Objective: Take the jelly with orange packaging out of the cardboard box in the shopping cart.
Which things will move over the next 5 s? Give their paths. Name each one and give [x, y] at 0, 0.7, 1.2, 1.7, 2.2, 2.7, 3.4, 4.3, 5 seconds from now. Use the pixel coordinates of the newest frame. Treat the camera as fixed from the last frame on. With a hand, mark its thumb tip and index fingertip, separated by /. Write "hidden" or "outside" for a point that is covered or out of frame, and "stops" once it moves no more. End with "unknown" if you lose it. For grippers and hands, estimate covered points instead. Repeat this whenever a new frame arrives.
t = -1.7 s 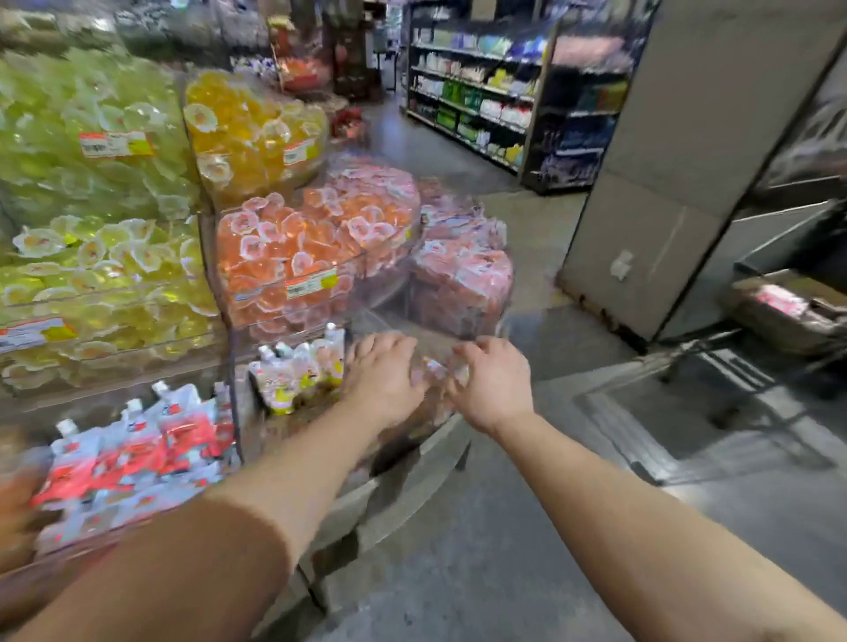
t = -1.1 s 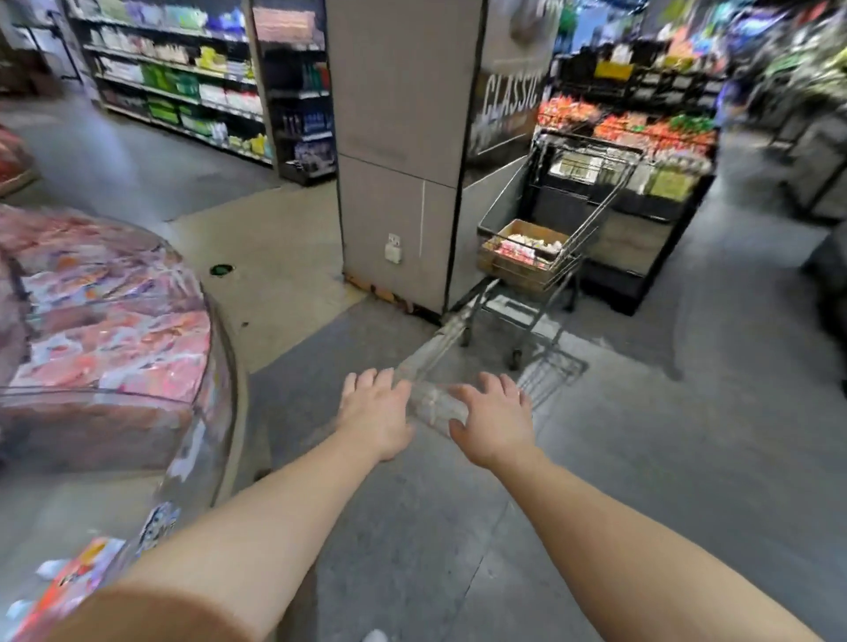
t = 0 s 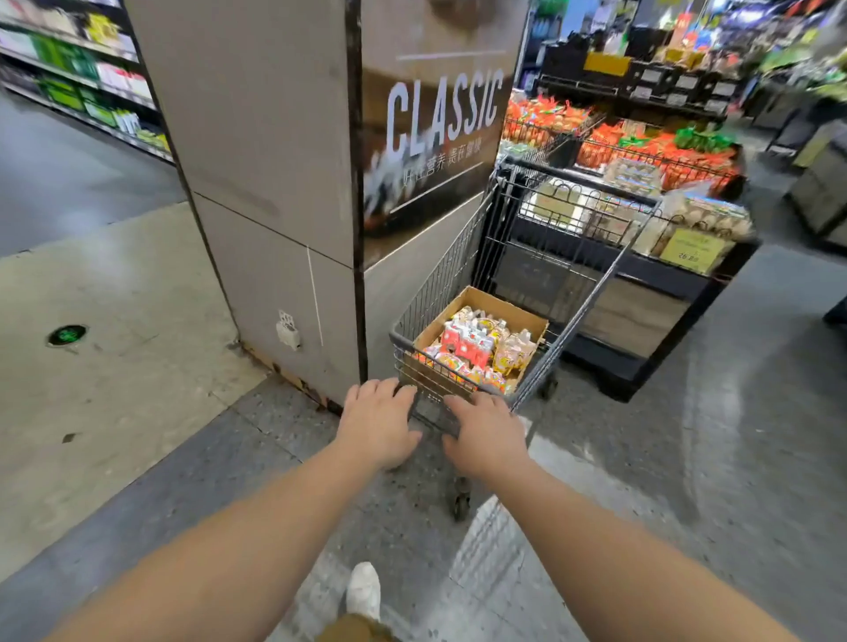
red and white jelly pouch: [476, 349] [476, 349] [476, 349] [476, 349] [469, 343] [456, 347] [454, 326] [214, 499] hidden
red and white jelly pouch: hidden hidden hidden hidden [480, 328] [478, 336] [480, 317] [257, 441] hidden
left hand: [423, 427]/[414, 386] [457, 311]/[450, 296] [465, 319]/[454, 313] [457, 346]/[446, 339] [468, 345]/[454, 336] [465, 342]/[458, 338] [467, 321]/[457, 321] [263, 478]/[238, 479] unknown
right hand: [444, 433]/[446, 395] [484, 317]/[489, 304] [490, 318]/[490, 315] [467, 335]/[477, 327] [480, 336]/[481, 332] [486, 335]/[487, 335] [487, 314]/[489, 316] [281, 453]/[254, 450] unknown

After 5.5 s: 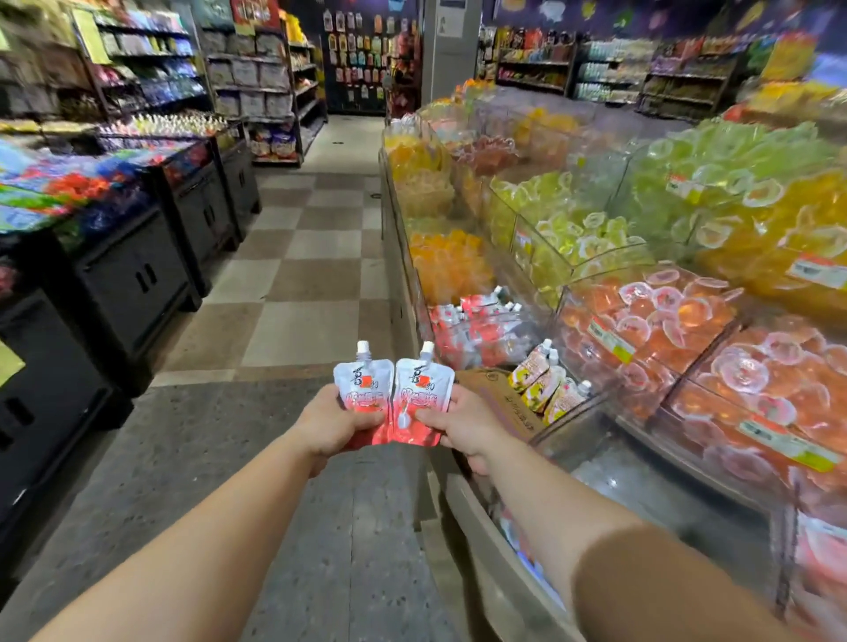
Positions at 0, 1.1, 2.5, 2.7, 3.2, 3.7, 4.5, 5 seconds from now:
red and white jelly pouch: [364, 397] [427, 250] [465, 293] [478, 298] [484, 309] [485, 309] [483, 300] [481, 300]
red and white jelly pouch: [421, 400] [482, 288] [503, 325] stops
left hand: [384, 421]/[384, 405] [427, 258]/[431, 249] [452, 297]/[464, 294] [452, 299]/[469, 290] [461, 302]/[473, 282] [463, 301]/[470, 294] [456, 301]/[478, 296] [453, 288]/[479, 296]
right hand: [413, 416]/[414, 395] [472, 282]/[482, 286] [460, 295]/[458, 297] [475, 303]/[468, 300] [485, 315]/[476, 310] [486, 308]/[485, 311] [471, 304]/[474, 313] [467, 322]/[478, 318]

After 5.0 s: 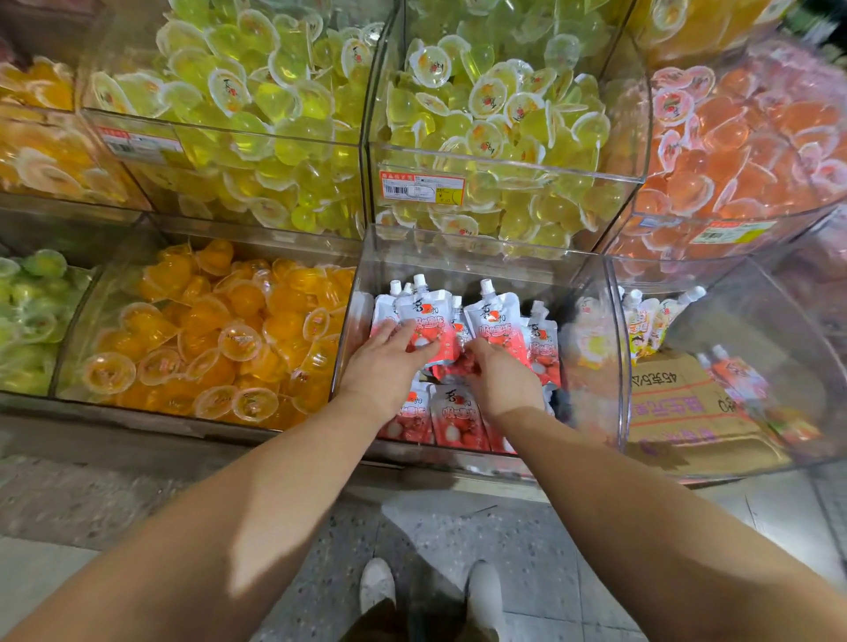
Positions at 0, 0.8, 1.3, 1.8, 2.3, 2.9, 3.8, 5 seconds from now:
left hand: [386, 364]/[441, 329] [661, 365]/[642, 315] outside outside outside outside outside outside
right hand: [476, 375]/[465, 352] [710, 392]/[708, 346] outside outside outside outside outside outside

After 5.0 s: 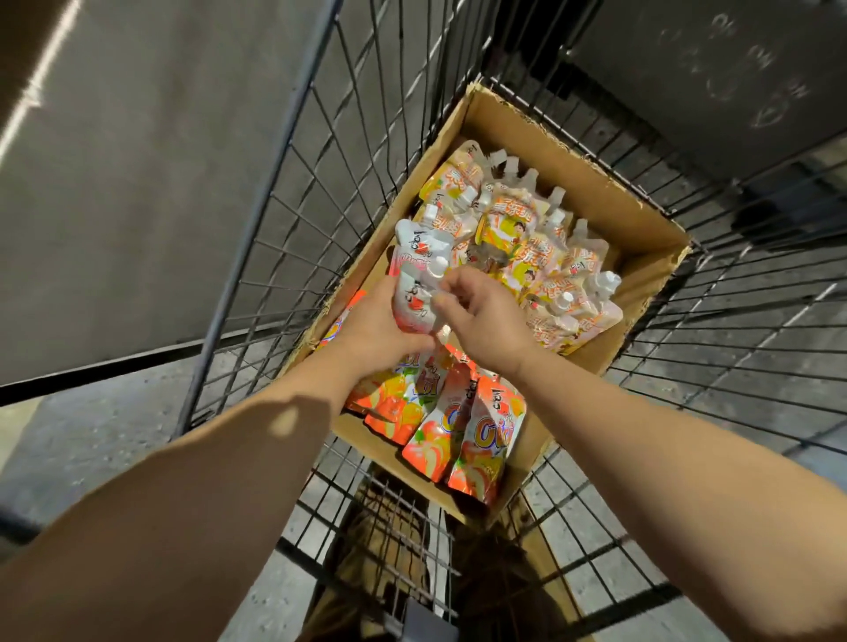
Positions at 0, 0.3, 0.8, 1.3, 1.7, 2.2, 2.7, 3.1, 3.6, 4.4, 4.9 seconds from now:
red and white jelly pouch: [417, 300] [384, 312] [367, 319] [326, 412] outside outside outside outside outside outside outside
red and white jelly pouch: [422, 246] [424, 256] [445, 287] [418, 432] outside outside outside outside outside outside outside
left hand: [428, 348]/[409, 296] [410, 336]/[387, 318] [392, 344]/[379, 328] [373, 510]/[333, 441] outside outside outside outside outside outside outside
right hand: [438, 296]/[441, 299] [425, 271]/[449, 258] [422, 317]/[429, 301] [380, 555]/[381, 530] outside outside outside outside outside outside outside

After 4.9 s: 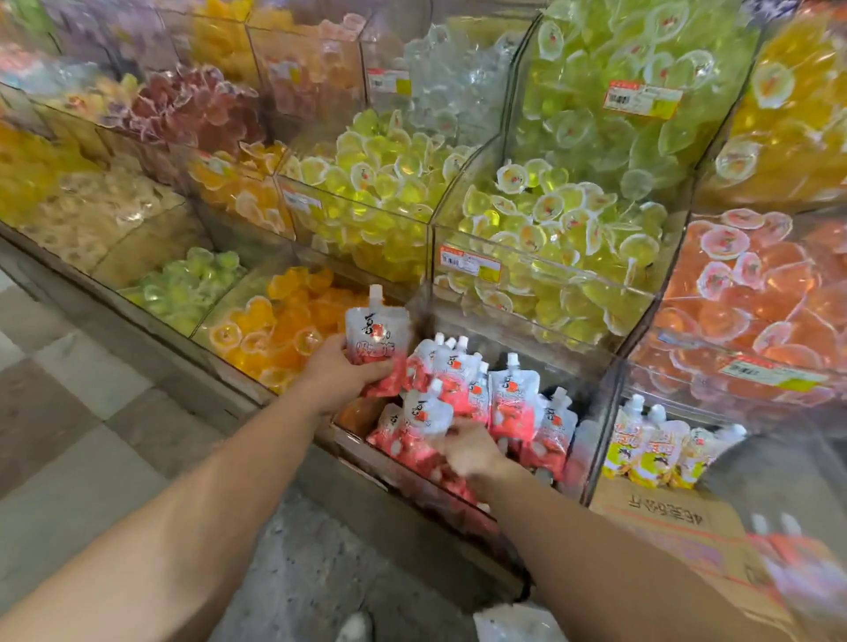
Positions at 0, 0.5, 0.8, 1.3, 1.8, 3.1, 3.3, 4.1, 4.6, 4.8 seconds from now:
red and white jelly pouch: [377, 347] [372, 326] [385, 341] [444, 419] [433, 430] [450, 427] [462, 430] [473, 426] [485, 423] [502, 414]
red and white jelly pouch: [423, 428] [399, 422] [391, 424] [407, 430] [405, 424] [411, 436] [399, 430] [415, 425] [444, 424] [445, 422]
left hand: [398, 369]/[378, 349] [398, 354]/[397, 342] [409, 368]/[412, 355] [401, 407]/[410, 389] [411, 421]/[423, 409] [409, 390]/[427, 374] [404, 391]/[424, 389] [421, 409]/[439, 383] [452, 411]/[465, 369] [448, 409]/[468, 377]
right hand: [423, 438]/[429, 440] [400, 427]/[409, 429] [401, 420]/[414, 429] [479, 420]/[480, 432] [455, 437]/[456, 431] [478, 422]/[471, 430] [488, 433]/[485, 437] [469, 437]/[501, 429] [490, 438]/[514, 432] [515, 427]/[533, 418]

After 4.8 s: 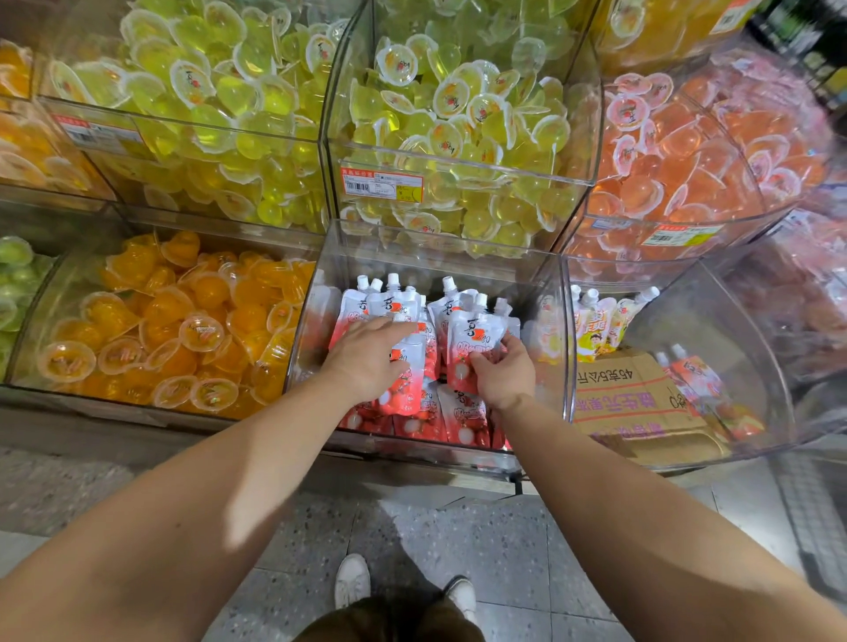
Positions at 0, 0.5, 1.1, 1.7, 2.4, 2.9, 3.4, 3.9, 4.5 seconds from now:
red and white jelly pouch: [472, 348] [443, 335] [450, 345] [451, 330] stops
red and white jelly pouch: [404, 372] [402, 372] hidden hidden [397, 373] [392, 384] [487, 331] [511, 342] [507, 347]
left hand: [404, 358]/[413, 317] [400, 359]/[409, 319] [438, 395]/[459, 347] [436, 363]/[440, 331] [399, 357]/[382, 304] [388, 371]/[378, 324] [491, 346]/[474, 355] [516, 353]/[499, 329] [463, 354]/[473, 324]
right hand: [476, 353]/[487, 337] [438, 336]/[461, 321] [477, 341]/[487, 340] [494, 359]/[504, 342] [491, 369]/[485, 340] [410, 382]/[415, 383] [520, 353]/[518, 329] [494, 411]/[516, 359] [489, 400]/[508, 365]

